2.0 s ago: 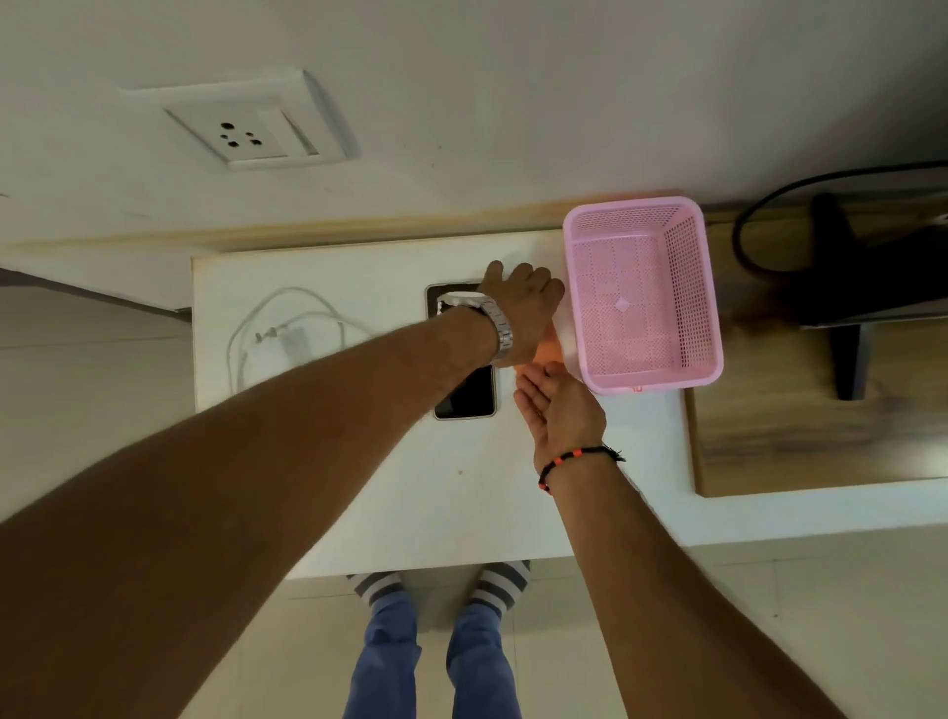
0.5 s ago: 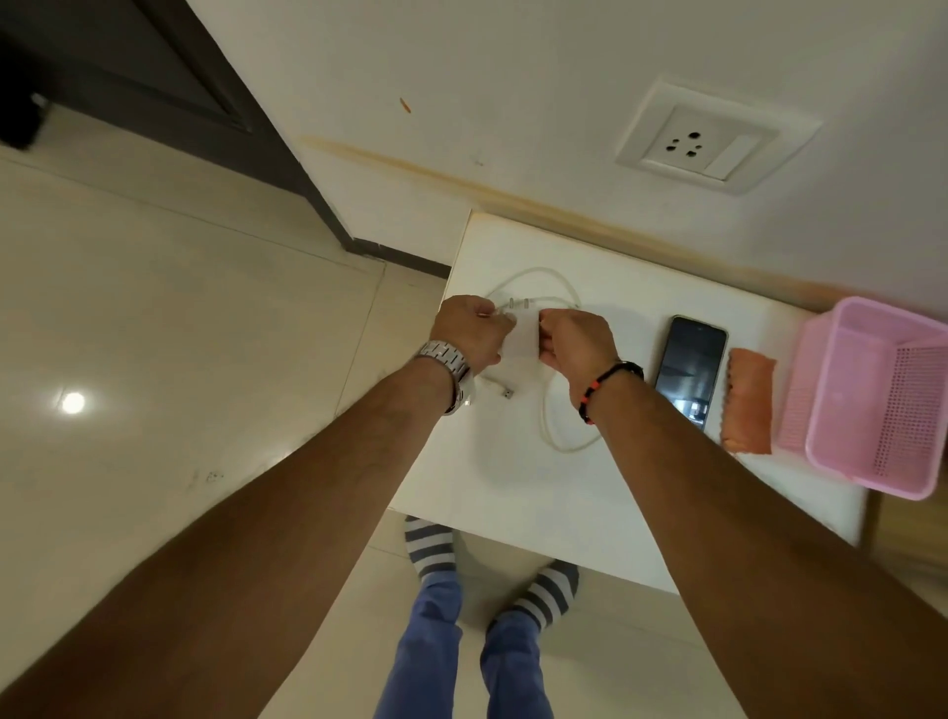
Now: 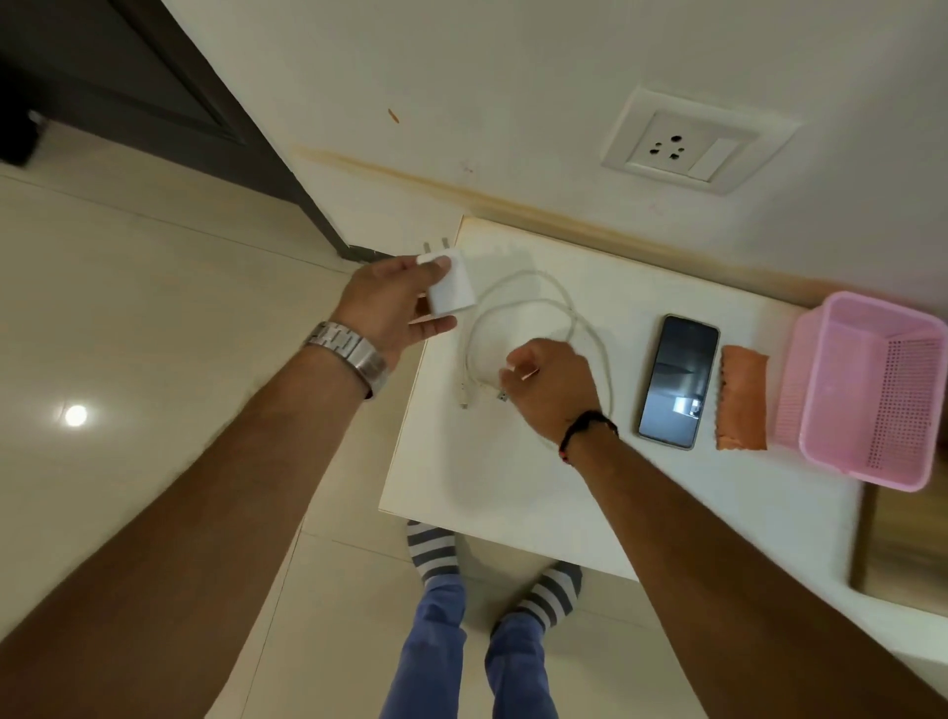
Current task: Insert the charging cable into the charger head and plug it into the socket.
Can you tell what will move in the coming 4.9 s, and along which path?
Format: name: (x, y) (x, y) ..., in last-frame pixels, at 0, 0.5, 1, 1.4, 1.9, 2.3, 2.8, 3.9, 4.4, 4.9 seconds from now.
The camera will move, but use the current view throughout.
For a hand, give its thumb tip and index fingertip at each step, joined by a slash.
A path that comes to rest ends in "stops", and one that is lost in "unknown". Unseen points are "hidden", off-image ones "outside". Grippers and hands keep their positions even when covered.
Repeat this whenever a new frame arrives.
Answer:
white charger head: (449, 282) (435, 278) (505, 225) (517, 188) (546, 203) (550, 207) (553, 226) (660, 199) (659, 188) (664, 180)
white charging cable: (569, 307) (569, 305) (582, 326) (562, 265) (533, 332) (536, 339) (524, 346) (561, 323) (563, 314) (551, 294)
left hand: (447, 268)/(440, 270) (430, 265)/(424, 261) (487, 201)/(494, 215) (497, 158)/(503, 175) (532, 178)/(528, 196) (539, 188)/(530, 185) (550, 212)/(536, 199) (634, 221)/(616, 214) (636, 206)/(621, 204) (588, 192)/(580, 205)
right hand: (504, 372)/(510, 365) (513, 387)/(518, 373) (626, 265)/(643, 256) (646, 223)/(622, 204) (585, 268)/(571, 261) (589, 268)/(578, 264) (575, 282)/(567, 272) (667, 225)/(663, 217) (668, 210)/(664, 202) (696, 205)/(658, 230)

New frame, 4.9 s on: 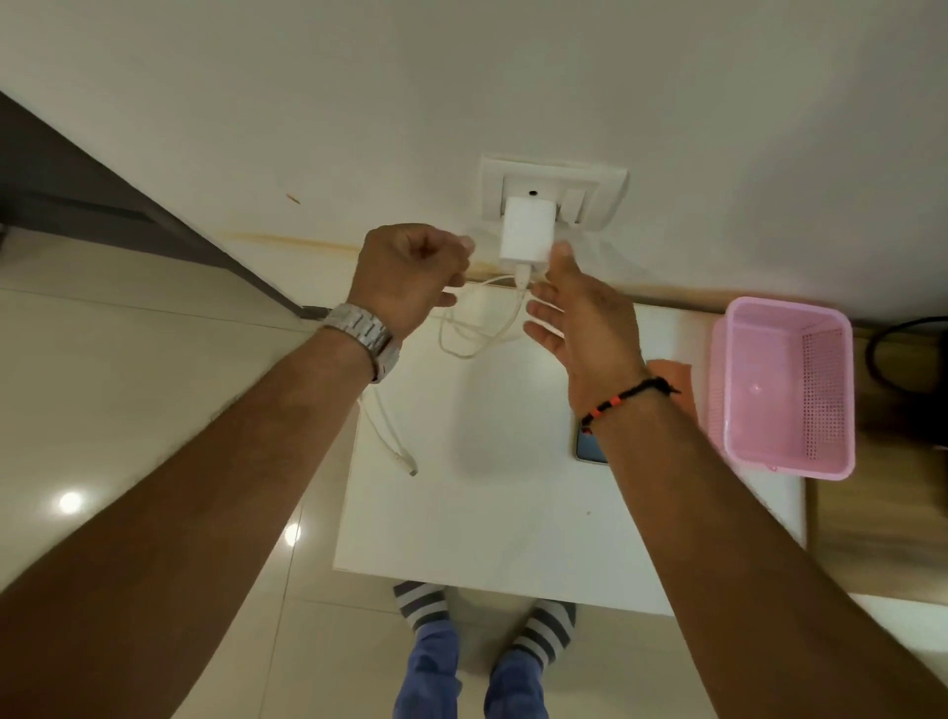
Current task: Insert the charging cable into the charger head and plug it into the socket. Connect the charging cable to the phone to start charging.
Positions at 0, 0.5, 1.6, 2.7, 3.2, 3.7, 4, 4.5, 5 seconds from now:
white charging cable: (452, 344) (445, 322) (523, 341) (534, 533) (511, 533) (492, 527) (488, 526) (501, 528) (464, 366)
black smartphone: (590, 443) (590, 443) (590, 443) (586, 388) (550, 376) (535, 369) (523, 366) (525, 365) (541, 393)
left hand: (468, 250)/(465, 261) (375, 462)/(386, 456) (570, 414)/(571, 405) (550, 374)/(542, 387) (530, 370)/(519, 384) (524, 368)/(513, 376) (515, 364)/(503, 371) (519, 371)/(509, 375) (529, 401)/(526, 399)
right hand: (558, 251)/(540, 273) (488, 469)/(480, 485) (657, 439)/(647, 471) (572, 430)/(557, 443) (547, 428)/(539, 444) (535, 425)/(521, 434) (534, 455)/(522, 466) (534, 454)/(527, 463) (584, 407)/(566, 411)

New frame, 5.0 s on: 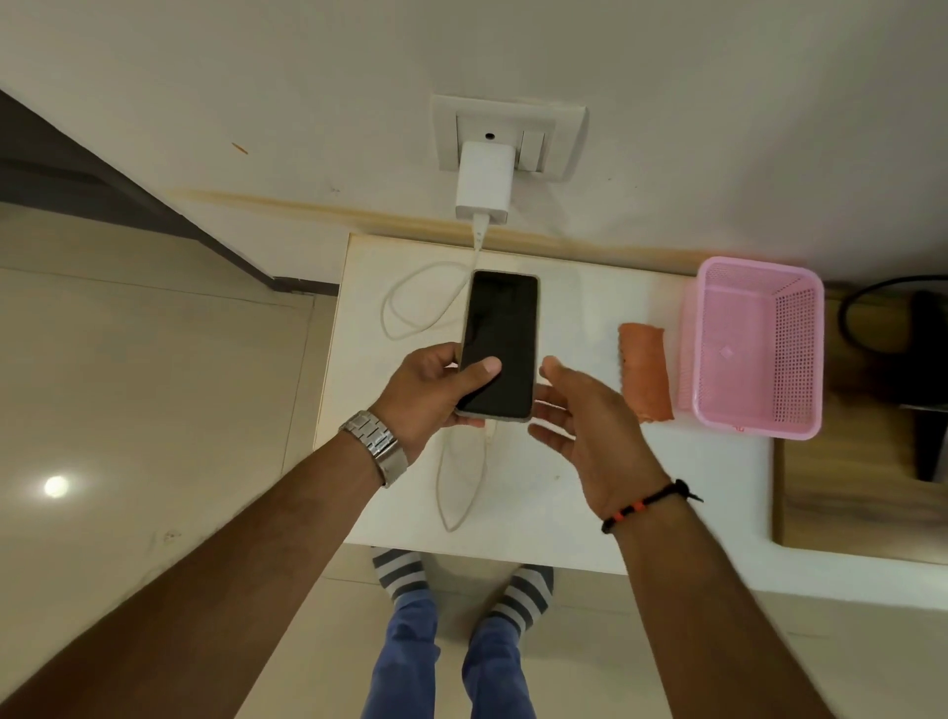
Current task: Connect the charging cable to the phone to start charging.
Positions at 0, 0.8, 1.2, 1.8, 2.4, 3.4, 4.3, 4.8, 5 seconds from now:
white charging cable: (427, 325) (325, 328) (325, 340) (391, 352) stops
black smartphone: (499, 345) (505, 349) (474, 332) stops
left hand: (494, 360)/(492, 359) (415, 299)/(423, 289) (417, 340)/(421, 304) (429, 397)/(438, 356) (479, 158)/(480, 199) (431, 146)/(447, 200) (385, 236)/(415, 175) (384, 234)/(411, 170) (369, 245)/(398, 188)
right hand: (548, 364)/(532, 370) (526, 368)/(518, 364) (492, 345)/(500, 341) (500, 333)/(503, 336) (481, 240)/(478, 250) (527, 239)/(515, 240) (556, 211)/(526, 166) (556, 217)/(535, 179) (574, 248)/(546, 230)

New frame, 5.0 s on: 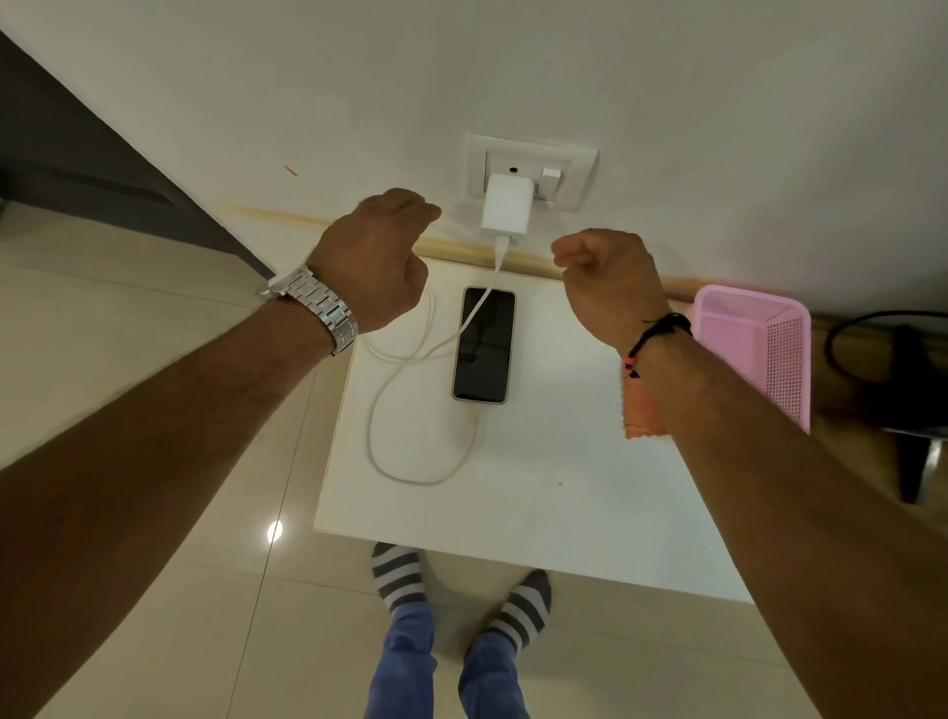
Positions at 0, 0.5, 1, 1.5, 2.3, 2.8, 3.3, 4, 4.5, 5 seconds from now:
white charging cable: (410, 359) (410, 359) (410, 359) (410, 359) (402, 361) (333, 302) (389, 242) (357, 314) stops
left hand: (402, 257)/(430, 210) (400, 262)/(428, 212) (398, 265)/(429, 217) (393, 274)/(413, 244) (373, 331)/(360, 336) (281, 276)/(292, 267) (359, 248)/(367, 257) (413, 243)/(405, 268) unknown
right hand: (583, 268)/(557, 251) (585, 290)/(560, 279) (591, 299)/(566, 287) (579, 306)/(561, 292) (455, 344)/(456, 336) (438, 321)/(433, 324) (463, 306)/(461, 301) (470, 436)/(485, 448) (468, 434)/(471, 447) (460, 428)/(466, 442)

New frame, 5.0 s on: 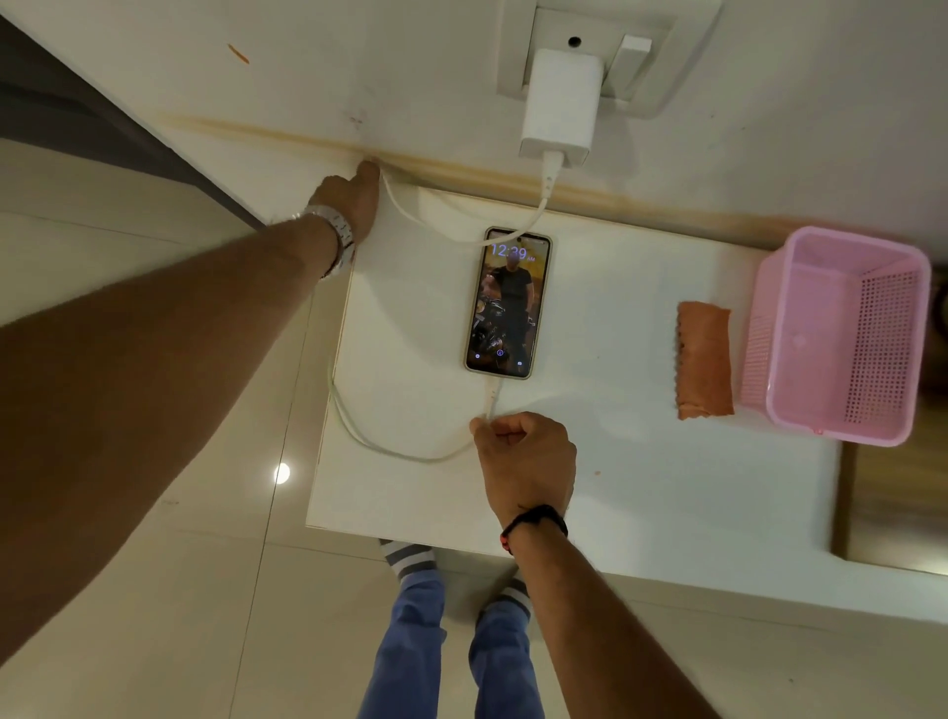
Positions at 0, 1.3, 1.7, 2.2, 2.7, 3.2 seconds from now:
white charging cable: (353, 274) (344, 325) (369, 246) stops
orange cloth: (704, 360) (704, 360) (704, 360) (704, 360) (709, 372) (773, 376)
left hand: (361, 157)/(354, 194) (459, 502)/(453, 500) (480, 491)/(453, 453) (695, 331)/(689, 302) (713, 321)/(709, 301) (785, 333)/(799, 308)
right hand: (479, 411)/(486, 427) (484, 407)/(487, 422) (507, 406)/(520, 416) (733, 421)/(737, 422) (732, 406)/(726, 410) (780, 423)/(806, 419)

